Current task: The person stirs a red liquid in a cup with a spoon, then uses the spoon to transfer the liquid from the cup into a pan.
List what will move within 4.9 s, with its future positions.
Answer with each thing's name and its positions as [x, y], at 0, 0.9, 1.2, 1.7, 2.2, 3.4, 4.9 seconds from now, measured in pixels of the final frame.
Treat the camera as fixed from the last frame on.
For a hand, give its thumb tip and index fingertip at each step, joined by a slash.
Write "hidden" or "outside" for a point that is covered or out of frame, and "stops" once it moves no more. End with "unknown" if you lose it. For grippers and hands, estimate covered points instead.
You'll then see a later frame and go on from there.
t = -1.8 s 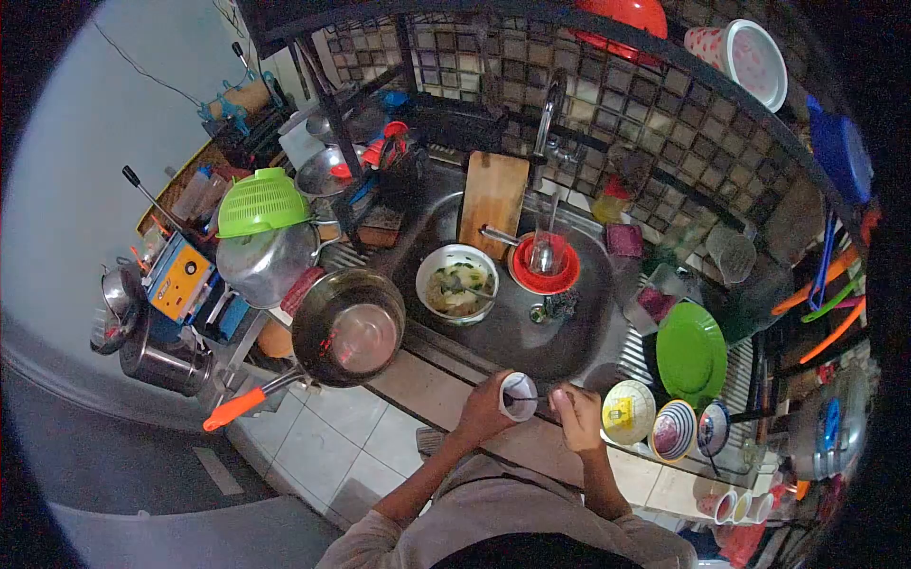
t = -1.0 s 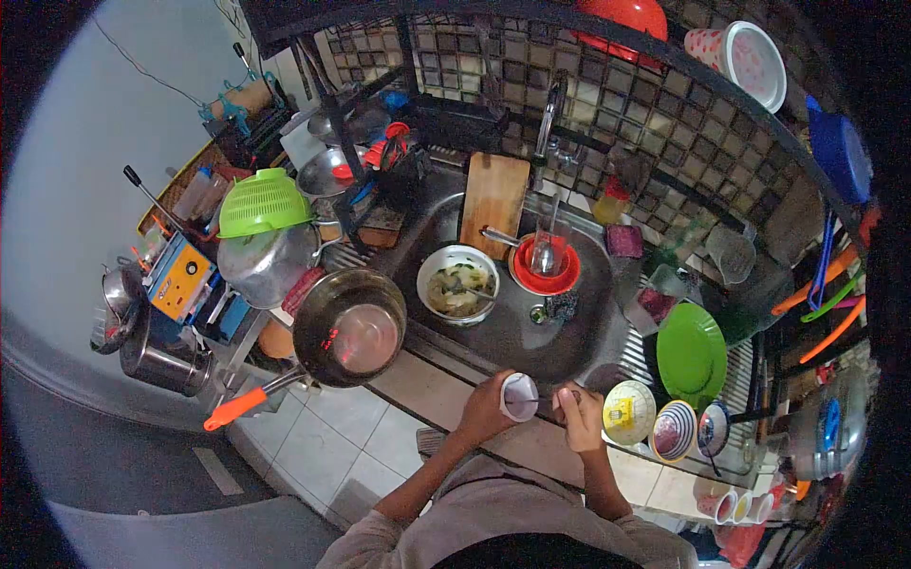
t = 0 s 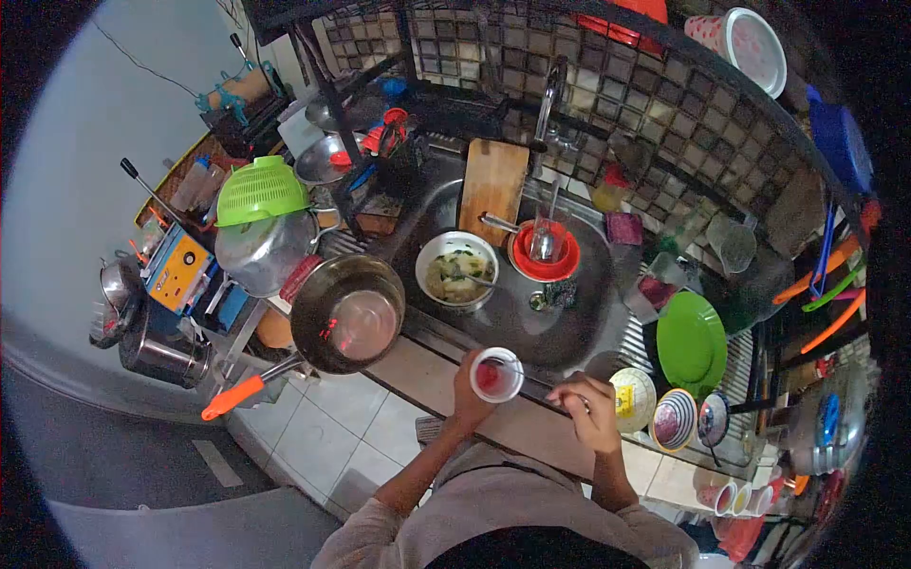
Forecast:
small translucent plastic cup: [495, 374] [480, 371] [450, 386] [388, 398] [368, 396] [373, 392] [374, 391]
long-handled metal spoon: [532, 378] [528, 382] [504, 384] [393, 332] [382, 333] [383, 337] [384, 326]
left hand: [513, 385]/[494, 354] [498, 381]/[471, 350] [475, 395]/[443, 364] [409, 405]/[377, 383] [386, 400]/[358, 381] [395, 400]/[364, 378] [394, 400]/[363, 379]
right hand: [560, 396]/[556, 394] [587, 377]/[572, 390] [567, 361]/[554, 382] [450, 297]/[440, 322] [415, 293]/[414, 312] [445, 293]/[432, 315] [429, 283]/[425, 308]

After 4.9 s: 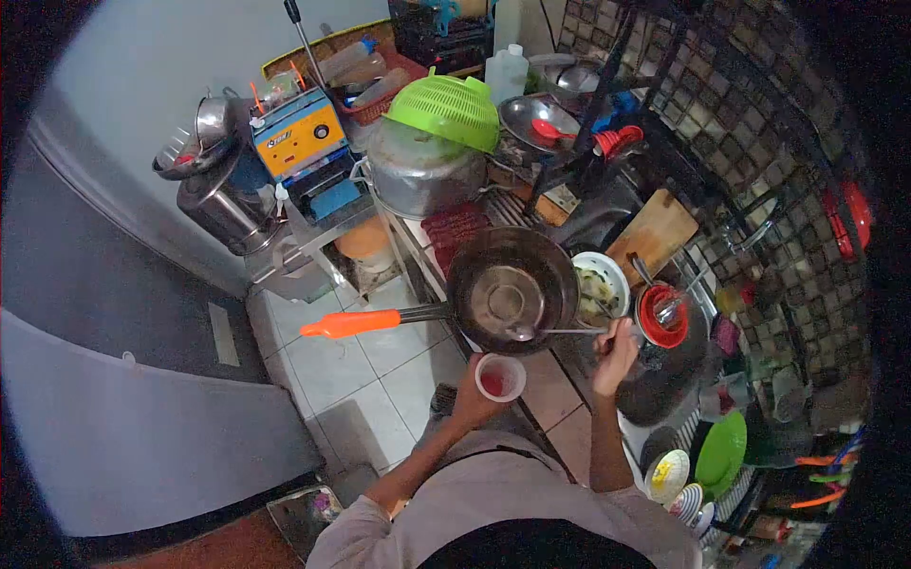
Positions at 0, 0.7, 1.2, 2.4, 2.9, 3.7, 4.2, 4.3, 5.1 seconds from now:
long-handled metal spoon: [567, 331] [557, 341] [561, 345] [559, 360] [548, 333] [560, 335] [549, 332] [550, 334] [559, 325]
right hand: [633, 320]/[613, 337] [626, 319]/[610, 335] [645, 333]/[623, 347] [641, 340]/[620, 358] [611, 314]/[594, 329] [634, 324]/[614, 341] [613, 312]/[597, 327] [617, 314]/[603, 327] [623, 310]/[606, 327]

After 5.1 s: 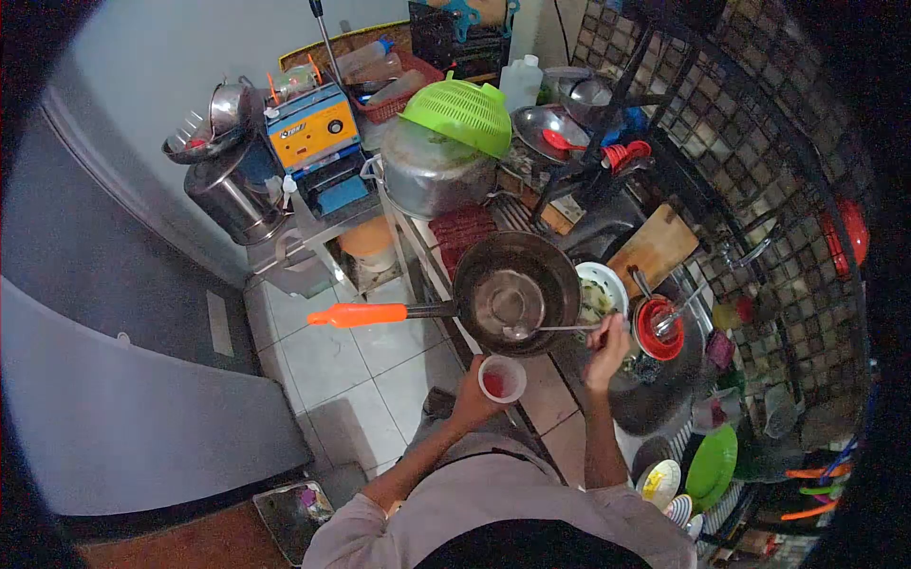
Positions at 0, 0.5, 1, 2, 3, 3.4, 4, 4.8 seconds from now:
long-handled metal spoon: [561, 329] [548, 335] [549, 359] [553, 347] [547, 337] [548, 361] [547, 337] [554, 359]
right hand: [624, 316]/[607, 333] [613, 316]/[599, 329] [621, 331]/[604, 348] [627, 327]/[610, 340] [608, 321]/[595, 334] [624, 334]/[607, 350] [603, 321]/[584, 334] [633, 333]/[613, 350]

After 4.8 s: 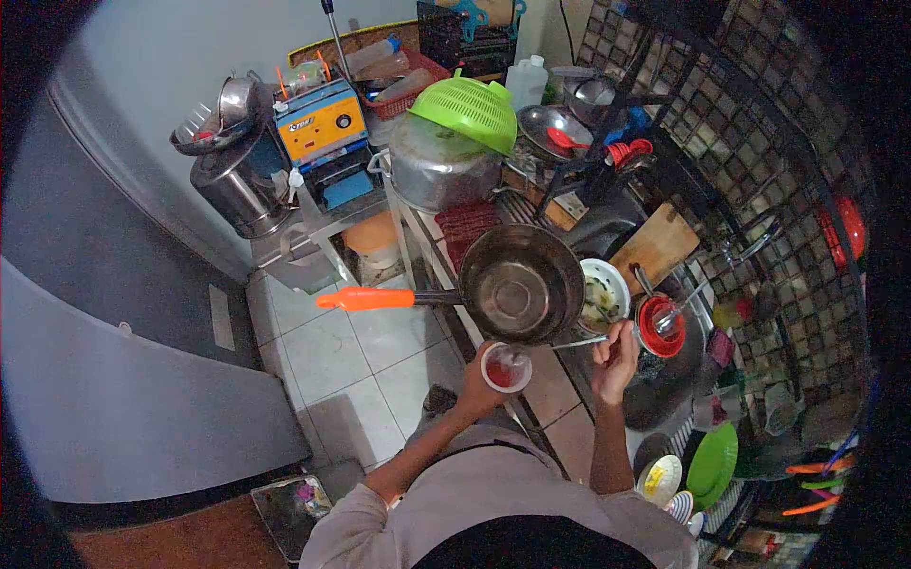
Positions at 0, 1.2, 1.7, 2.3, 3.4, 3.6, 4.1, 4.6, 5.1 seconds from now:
long-handled metal spoon: [558, 347] [563, 331] [549, 327] [557, 345] [558, 347] [563, 334] [551, 326] [557, 347] [550, 326]
right hand: [636, 322]/[616, 339] [641, 317]/[622, 330] [610, 313]/[598, 324] [629, 323]/[614, 342] [627, 320]/[613, 338] [636, 318]/[617, 331] [615, 311]/[601, 325] [625, 318]/[608, 338] [608, 311]/[592, 328]

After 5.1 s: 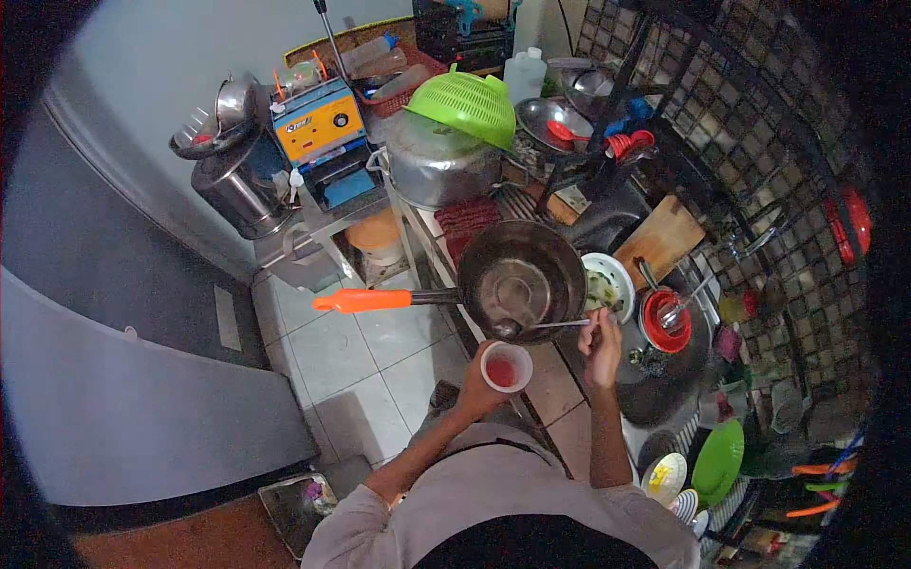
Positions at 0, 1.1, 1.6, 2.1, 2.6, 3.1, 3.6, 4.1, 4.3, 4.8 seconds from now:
long-handled metal spoon: [551, 324] [552, 327] [559, 344] [559, 323] [559, 337] [573, 325] [551, 325] [558, 343] [569, 327] [557, 326]
right hand: [609, 308]/[594, 326] [609, 311]/[592, 328] [630, 320]/[614, 337] [616, 309]/[598, 330] [632, 316]/[618, 333] [646, 316]/[623, 329] [614, 312]/[600, 325] [629, 318]/[612, 336] [637, 313]/[615, 327] [620, 310]/[605, 321]

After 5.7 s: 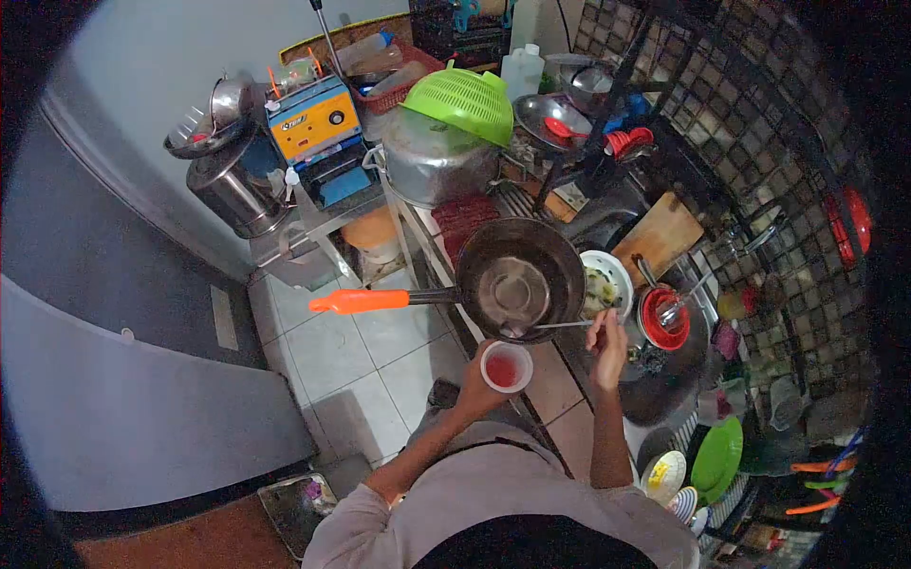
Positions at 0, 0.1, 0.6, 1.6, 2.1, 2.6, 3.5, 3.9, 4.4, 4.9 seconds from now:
long-handled metal spoon: [558, 326] [554, 325] [560, 348] [560, 338] [560, 319] [556, 325] [547, 322] [558, 334] [563, 319] [556, 325]
right hand: [617, 310]/[601, 325] [616, 309]/[597, 323] [632, 317]/[616, 334] [633, 310]/[619, 330] [623, 309]/[607, 323] [625, 306]/[613, 321] [608, 306]/[596, 322] [627, 311]/[615, 328] [626, 309]/[606, 326] [621, 311]/[607, 327]

